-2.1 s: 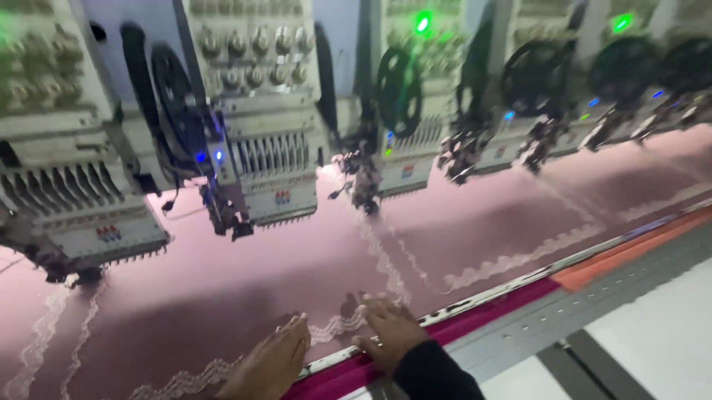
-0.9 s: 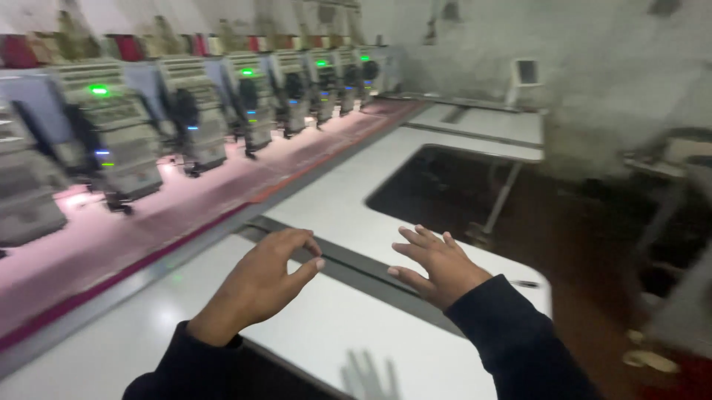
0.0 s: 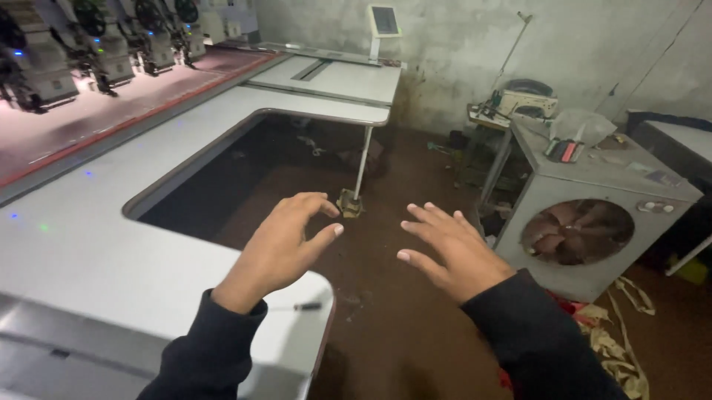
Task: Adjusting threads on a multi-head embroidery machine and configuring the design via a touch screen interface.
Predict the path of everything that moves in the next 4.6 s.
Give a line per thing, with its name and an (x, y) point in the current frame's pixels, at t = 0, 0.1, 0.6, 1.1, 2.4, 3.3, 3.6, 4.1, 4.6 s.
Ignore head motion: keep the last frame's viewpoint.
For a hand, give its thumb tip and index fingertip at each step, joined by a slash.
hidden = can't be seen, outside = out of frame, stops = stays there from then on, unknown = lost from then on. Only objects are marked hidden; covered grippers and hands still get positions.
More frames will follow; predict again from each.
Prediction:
left hand: (337, 227)/(335, 216) (357, 207)/(354, 197) (403, 141)/(394, 117) (403, 107)/(395, 90) (412, 58)/(405, 49) (414, 36)/(409, 30) (412, 38)/(406, 32) (396, 36)/(391, 34) (384, 46)/(383, 48)
right hand: (403, 254)/(401, 227) (414, 230)/(413, 205) (430, 155)/(428, 140) (425, 117)/(422, 108) (424, 64)/(421, 58) (427, 50)/(425, 46) (421, 49)/(419, 45) (404, 52)/(401, 48) (392, 44)/(389, 41)

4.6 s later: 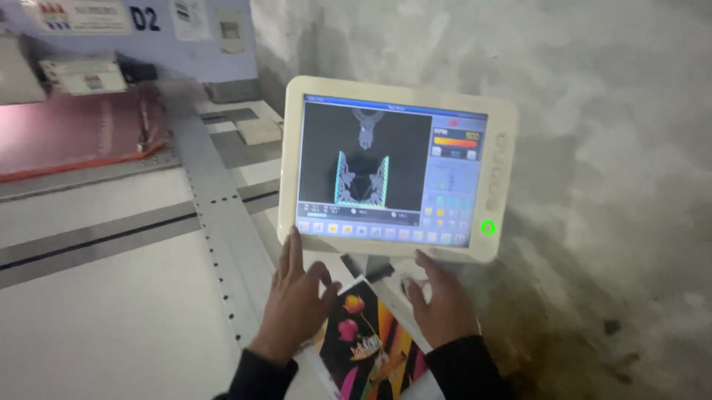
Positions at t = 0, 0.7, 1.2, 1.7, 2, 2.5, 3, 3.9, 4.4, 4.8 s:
left hand: (339, 287)/(329, 291) (327, 271)/(315, 281) (337, 271)/(323, 283) (339, 277)/(321, 292) (332, 284)/(314, 308) (327, 292)/(307, 317) (323, 294)/(305, 311) (320, 302)/(295, 323) (320, 307)/(296, 327) (316, 300)/(292, 324)
right hand: (410, 281)/(417, 253) (407, 273)/(414, 249) (383, 268)/(402, 245) (378, 274)/(399, 250) (376, 280)/(392, 250) (329, 263)/(328, 239) (312, 207)/(313, 195) (317, 259)/(309, 234) (318, 257)/(308, 235) (321, 264)/(310, 236)

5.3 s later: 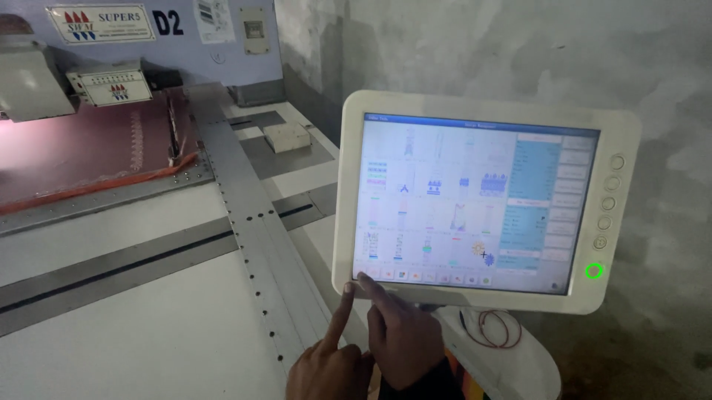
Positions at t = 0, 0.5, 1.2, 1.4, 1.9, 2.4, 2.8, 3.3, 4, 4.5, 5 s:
left hand: (368, 356)/(350, 382) (370, 355)/(345, 384) (364, 338)/(353, 345) (364, 337)/(351, 347) (364, 343)/(351, 355) stops
right hand: (374, 307)/(361, 272) (378, 310)/(365, 274) (383, 315)/(368, 275) (381, 311)/(369, 276) (370, 308)/(365, 271) (362, 315)/(356, 277) (380, 308)/(383, 283) (401, 304)/(400, 273) (395, 307)/(397, 279) (399, 304)/(403, 275) (397, 306)/(403, 274)

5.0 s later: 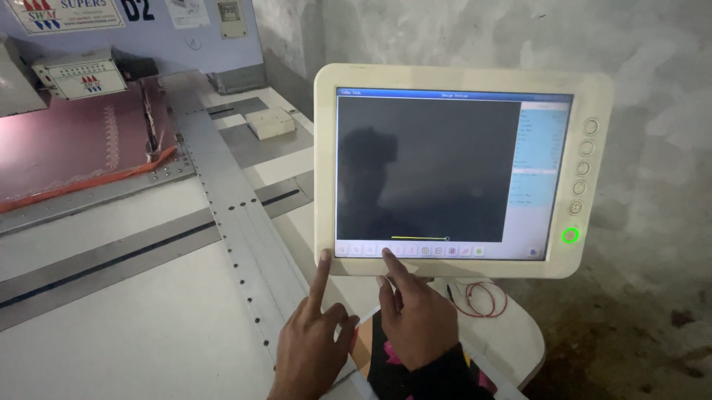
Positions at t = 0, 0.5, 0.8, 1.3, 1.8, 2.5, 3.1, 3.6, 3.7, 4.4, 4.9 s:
right hand: (381, 282)/(386, 250) (381, 282)/(387, 260) (402, 275)/(405, 253) (397, 278)/(396, 254) (399, 278)/(398, 254) (380, 325)/(393, 259) (385, 288)/(395, 253) (397, 284)/(397, 254) (397, 290)/(399, 252) (484, 274)/(485, 249) (529, 278)/(530, 258)

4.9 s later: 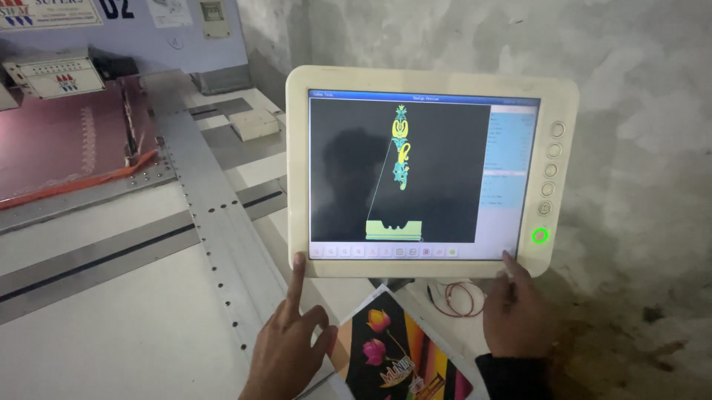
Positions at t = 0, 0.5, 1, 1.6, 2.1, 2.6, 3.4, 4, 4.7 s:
right hand: (504, 277)/(506, 257) (432, 274)/(430, 258) (391, 253)/(403, 217) (375, 284)/(380, 254) (386, 281)/(387, 258) (386, 286)/(387, 261) (387, 303)/(387, 262) (366, 300)/(365, 263) (352, 302)/(356, 261)

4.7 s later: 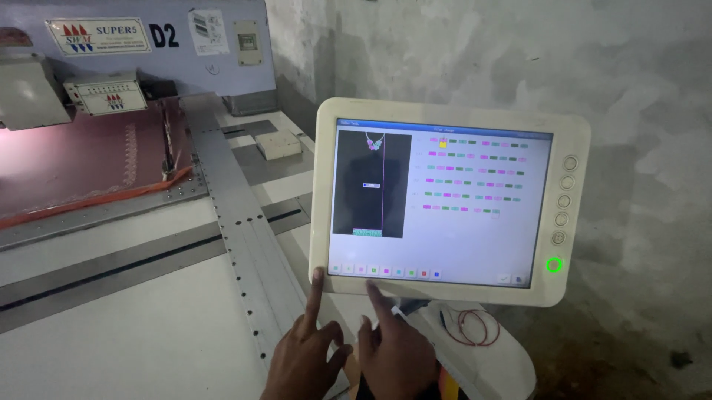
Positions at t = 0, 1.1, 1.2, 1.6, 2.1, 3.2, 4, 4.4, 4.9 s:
right hand: (363, 320)/(369, 279) (380, 316)/(390, 278) (381, 316)/(389, 279) (380, 317)/(389, 278) (391, 310)/(397, 272) (406, 310)/(417, 276) (403, 316)/(418, 283) (374, 311)/(386, 270) (357, 310)/(366, 273)

